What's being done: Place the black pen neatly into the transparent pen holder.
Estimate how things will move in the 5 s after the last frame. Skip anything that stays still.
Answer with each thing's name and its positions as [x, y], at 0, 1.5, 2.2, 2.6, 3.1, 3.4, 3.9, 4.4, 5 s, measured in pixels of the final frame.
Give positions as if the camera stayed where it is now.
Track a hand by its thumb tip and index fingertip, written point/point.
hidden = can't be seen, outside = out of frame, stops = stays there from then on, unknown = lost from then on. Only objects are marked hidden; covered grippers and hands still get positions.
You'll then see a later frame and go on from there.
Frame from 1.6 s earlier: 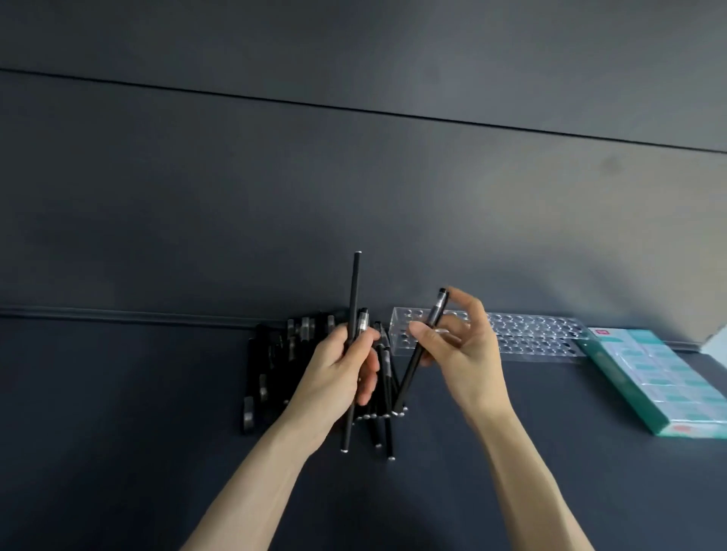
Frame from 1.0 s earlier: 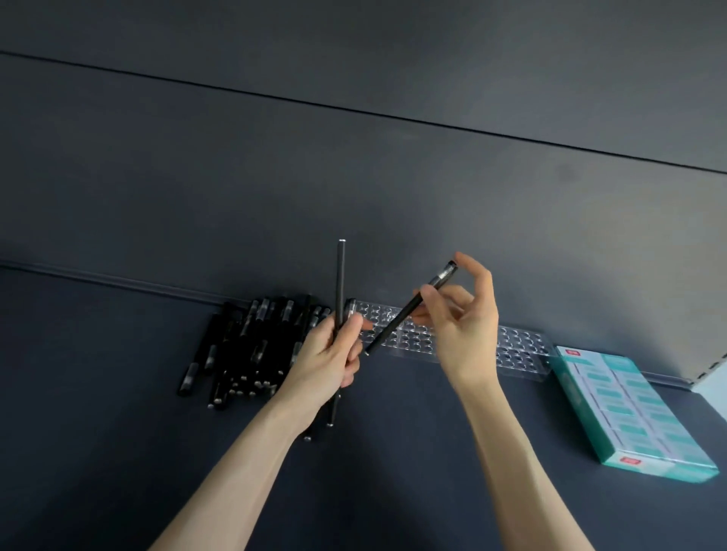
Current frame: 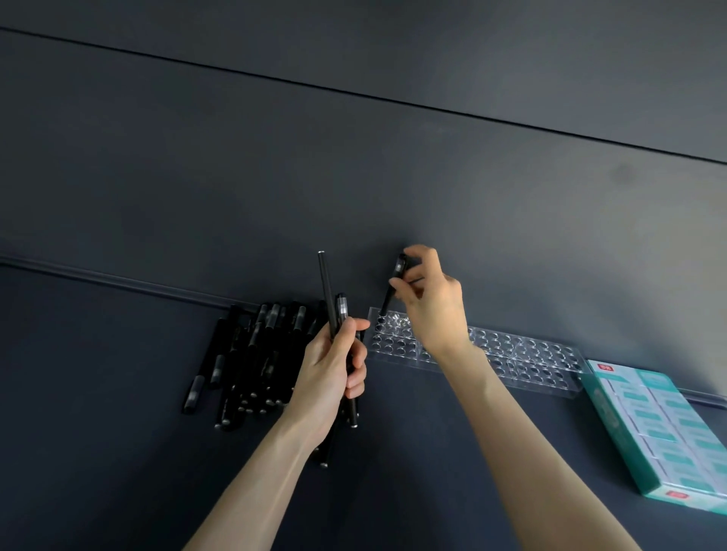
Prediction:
black capped pen: [348, 359] [420, 276] [406, 288] stops
black capped pen: [331, 309] [345, 316] [379, 326] [386, 327] [412, 366] [434, 338] [434, 282] [415, 293] [418, 290]
left hand: [353, 318]/[370, 324] [346, 322]/[366, 333] [374, 333]/[376, 337] [391, 345]/[393, 322] [420, 353]/[434, 353] [403, 345]/[398, 320] [398, 330]/[376, 311] [396, 329]/[376, 312] [333, 331]/[314, 314]
right hand: [396, 277]/[403, 251] [431, 260]/[442, 232] [420, 282]/[428, 261] [438, 327]/[444, 326] [428, 333]/[431, 307] [446, 301]/[458, 281] [449, 257]/[456, 244] [424, 277]/[426, 264] [403, 310]/[400, 304]

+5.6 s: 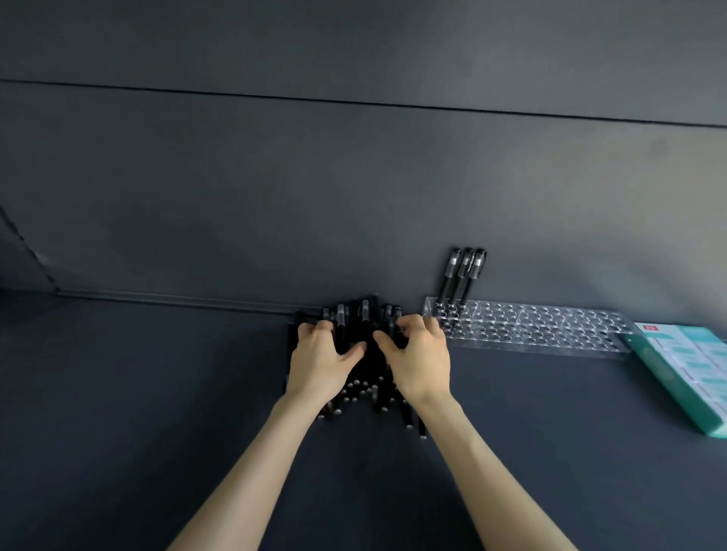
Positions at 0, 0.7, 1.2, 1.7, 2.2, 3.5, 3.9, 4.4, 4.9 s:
black capped pen: hidden [402, 340] [511, 330] [568, 306] [506, 266] [491, 277] stops
black capped pen: hidden [343, 319] [459, 304] [502, 326] [466, 322] [530, 324] [523, 358] [546, 313] [526, 263]
black capped pen: hidden [327, 337] [453, 366] [505, 346] [468, 343] [493, 362] [487, 350] [493, 353] [476, 346]
black capped pen: hidden hidden [454, 332] [493, 350] [460, 345] [481, 362] [474, 355] [480, 355] [467, 350]
left hand: [365, 337]/[331, 322] [345, 317]/[336, 314] [472, 328]/[468, 317] [510, 345]/[515, 336] [475, 329]/[482, 345] [517, 344]/[516, 352] [517, 338]/[509, 341] [521, 358]/[514, 360] [483, 332]/[492, 338]
right hand: [379, 326]/[402, 317] [389, 311]/[390, 313] [512, 302]/[530, 276] [566, 288]/[596, 255] [512, 256]/[521, 227] [553, 296]/[559, 275] [533, 386]/[536, 371] [544, 314]/[550, 305] [528, 250]/[549, 220]

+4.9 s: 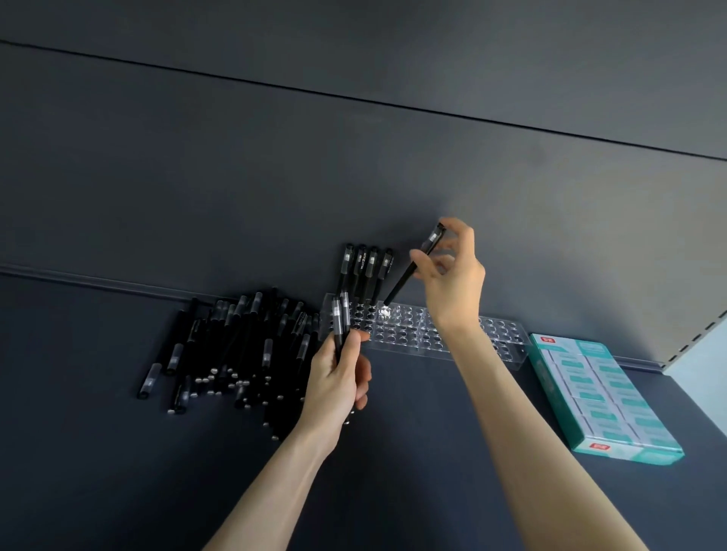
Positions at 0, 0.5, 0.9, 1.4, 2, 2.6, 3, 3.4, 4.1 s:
black capped pen: [415, 264] [398, 277] stops
black capped pen: [346, 344] [350, 343] [354, 345] [390, 353] [420, 304] [408, 275] [406, 280] stops
black capped pen: [340, 349] [342, 347] [345, 350] [377, 364] [356, 359] [351, 343] [357, 343] [395, 349] [444, 271]
left hand: [357, 331]/[369, 338] [359, 329]/[372, 337] [364, 333]/[378, 339] [400, 356]/[412, 360] [374, 340]/[383, 352] [360, 329]/[375, 332] [362, 336]/[378, 334] [392, 357]/[410, 353] [371, 315]/[320, 283]
right hand: [416, 250]/[436, 221] [402, 267]/[413, 242] [400, 272]/[402, 253] [409, 321]/[415, 304] [437, 285]/[458, 258] [414, 264]/[422, 242] [414, 279]/[419, 252] [411, 318]/[416, 301] [457, 256]/[471, 234]

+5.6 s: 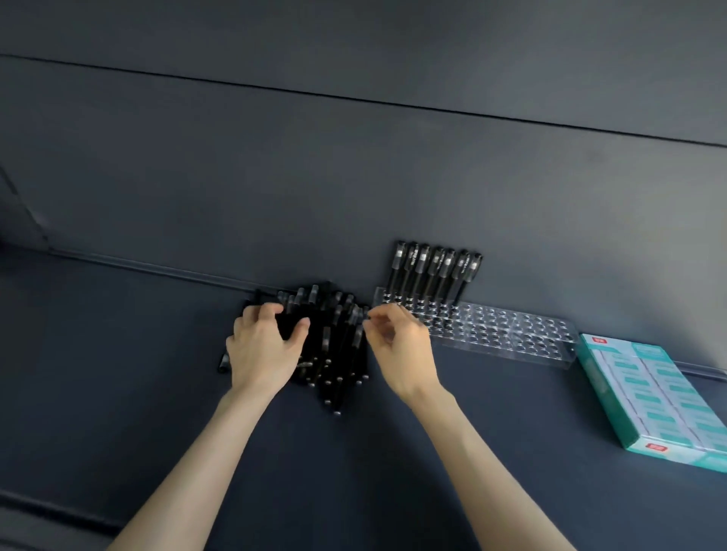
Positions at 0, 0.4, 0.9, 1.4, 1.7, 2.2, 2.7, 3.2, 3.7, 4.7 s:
black capped pen: hidden hidden [307, 301] [356, 297] [458, 338] [531, 327] [511, 266] [487, 275] [497, 280] [497, 280]
black capped pen: hidden hidden hidden [297, 293] [387, 323] [460, 334] [451, 324] [447, 317] [466, 324] [513, 269]
black capped pen: hidden hidden hidden [290, 302] [371, 332] [448, 334] [440, 324] [437, 319] [451, 323] [443, 328]
black capped pen: hidden hidden hidden [311, 302] [379, 320] [443, 337] [434, 323] [430, 319] [445, 325] [435, 324]
left hand: [304, 316]/[278, 307] [296, 317]/[276, 303] [284, 303]/[278, 309] [300, 297]/[307, 296] [394, 325]/[382, 345] [471, 344]/[456, 358] [449, 327]/[461, 332] [443, 322]/[456, 331] [468, 335]/[472, 345] [448, 328]/[460, 335]
right hand: [368, 320]/[366, 315] [316, 310]/[338, 302] [312, 306]/[319, 316] [371, 307]/[360, 303] [470, 343]/[470, 342] [531, 314]/[553, 300] [512, 251]/[529, 225] [486, 268]/[498, 244] [479, 291]/[487, 279] [520, 255]/[531, 230]

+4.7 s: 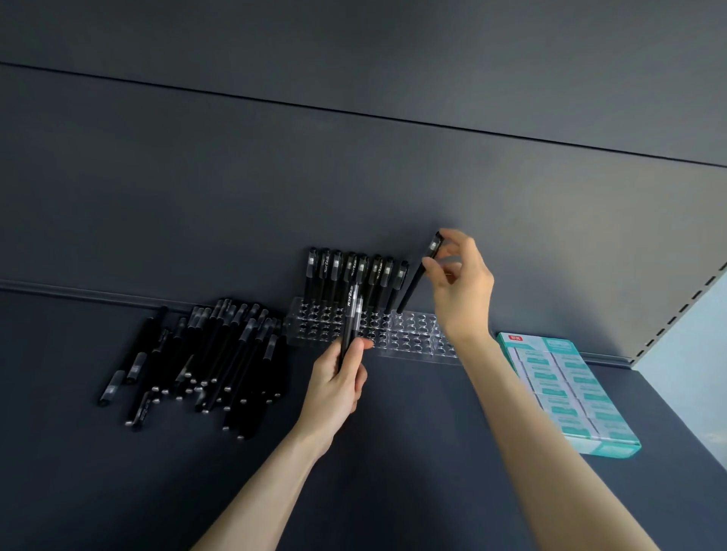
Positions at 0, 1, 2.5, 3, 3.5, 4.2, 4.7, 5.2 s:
black capped pen: [420, 273] [408, 287] stops
black capped pen: [353, 337] [375, 342] [418, 290] stops
black capped pen: [345, 334] [364, 340] [356, 339] [394, 351] [449, 279] [429, 293] stops
left hand: [358, 337]/[373, 344] [380, 348]/[392, 352] [358, 338]/[371, 356] [395, 363]/[409, 363] [349, 319]/[289, 289] [345, 315]/[295, 291] [283, 324]/[261, 314] [208, 341]/[183, 322]
right hand: [429, 259]/[437, 232] [396, 306]/[404, 296] [428, 286]/[429, 263] [406, 327]/[417, 304] [458, 264]/[473, 241] [438, 283]/[441, 265] [380, 309]/[381, 299] [233, 335]/[262, 321]

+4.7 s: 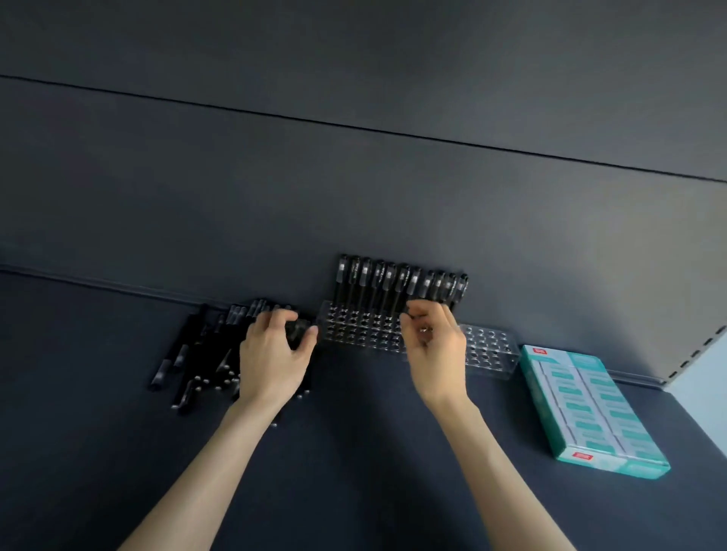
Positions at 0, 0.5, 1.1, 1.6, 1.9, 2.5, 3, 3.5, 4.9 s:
black capped pen: hidden hidden hidden [290, 352] [362, 368] [496, 325] [479, 292] [468, 304] [468, 305]
black capped pen: hidden hidden hidden [235, 317] [313, 336] [436, 333] [427, 342] [435, 344] [485, 300]
small bunch of black pens: hidden hidden hidden [215, 341] [291, 365] [423, 355] [415, 355] [421, 357] [424, 358]
left hand: [313, 325]/[293, 315] [244, 337]/[222, 319] [235, 325]/[223, 316] [232, 313]/[237, 327] [323, 338]/[309, 339] [438, 336]/[434, 343] [430, 345]/[427, 350] [437, 349]/[436, 357] [438, 347]/[443, 353]
right hand: [405, 316]/[406, 306] [267, 333]/[292, 322] [270, 326]/[285, 329] [285, 313]/[288, 315] [371, 332]/[382, 320] [506, 311]/[523, 281] [489, 283]/[493, 254] [473, 299]/[479, 278] [491, 292]/[499, 271]

